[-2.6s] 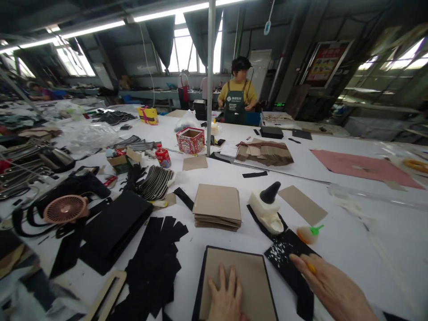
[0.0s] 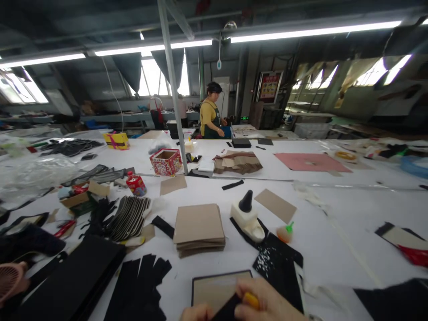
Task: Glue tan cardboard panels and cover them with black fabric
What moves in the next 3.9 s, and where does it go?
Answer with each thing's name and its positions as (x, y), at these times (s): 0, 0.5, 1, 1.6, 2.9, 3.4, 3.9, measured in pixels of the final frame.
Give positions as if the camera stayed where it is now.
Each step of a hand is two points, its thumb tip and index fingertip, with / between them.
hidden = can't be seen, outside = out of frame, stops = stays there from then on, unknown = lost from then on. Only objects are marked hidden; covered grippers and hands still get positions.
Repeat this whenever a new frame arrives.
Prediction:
yellow-handled glue brush: hidden (267, 289) (256, 275) (254, 275) hidden hidden outside
black fabric strip: hidden (229, 301) (224, 286) (223, 284) hidden hidden (221, 286)
black fabric sheet: (72, 279) (72, 279) (72, 279) (72, 279) (66, 282) (64, 288) hidden

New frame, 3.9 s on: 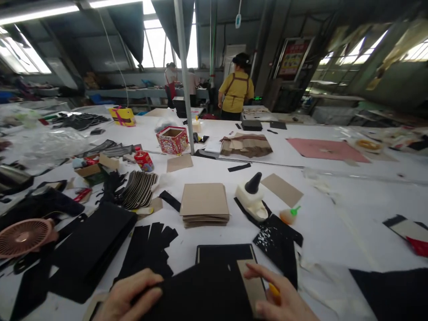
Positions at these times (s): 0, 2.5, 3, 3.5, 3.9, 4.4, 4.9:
yellow-handled glue brush: (274, 291) (273, 227) (254, 207) (194, 196) (197, 178) (228, 177) (241, 210)
right hand: (256, 296)/(249, 271) (272, 229)/(269, 230) (257, 204)/(256, 205) (194, 186)/(197, 190) (196, 173)/(198, 176) (229, 171)/(230, 175) (242, 201)/(243, 209)

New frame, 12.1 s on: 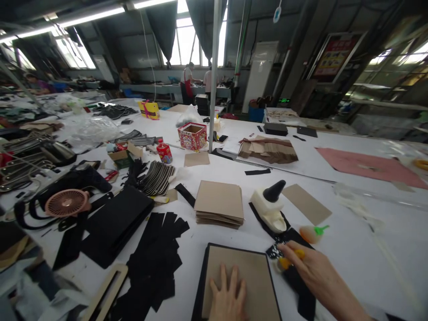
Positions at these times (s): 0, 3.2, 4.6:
yellow-handled glue brush: (289, 254) hidden (287, 284)
black fabric strip: hidden (149, 234) (246, 292)
left hand: (257, 317)/(248, 280) (147, 247)/(149, 247) unknown

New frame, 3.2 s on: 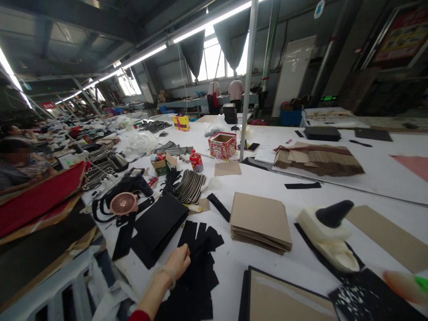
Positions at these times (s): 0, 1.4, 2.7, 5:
yellow-handled glue brush: hidden outside (350, 314) outside
black fabric strip: (187, 243) outside (289, 291) (298, 294)
black fabric sheet: (160, 219) (160, 219) (160, 219) outside

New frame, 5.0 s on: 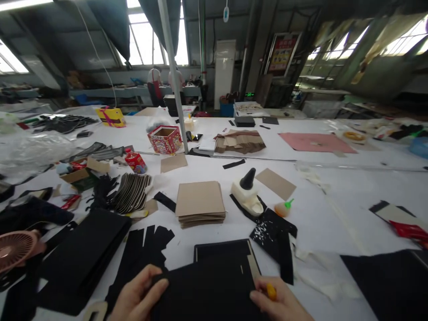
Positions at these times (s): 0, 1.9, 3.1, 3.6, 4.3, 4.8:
yellow-handled glue brush: (270, 291) (279, 203) (264, 221) (226, 211) (182, 192) (212, 176)
black fabric sheet: (206, 290) (224, 253) (224, 253) (224, 253) hidden hidden
right hand: (252, 294)/(253, 295) (280, 195)/(279, 203) (267, 217)/(266, 218) (230, 205)/(230, 206) (185, 180)/(187, 183) (214, 168)/(215, 172)

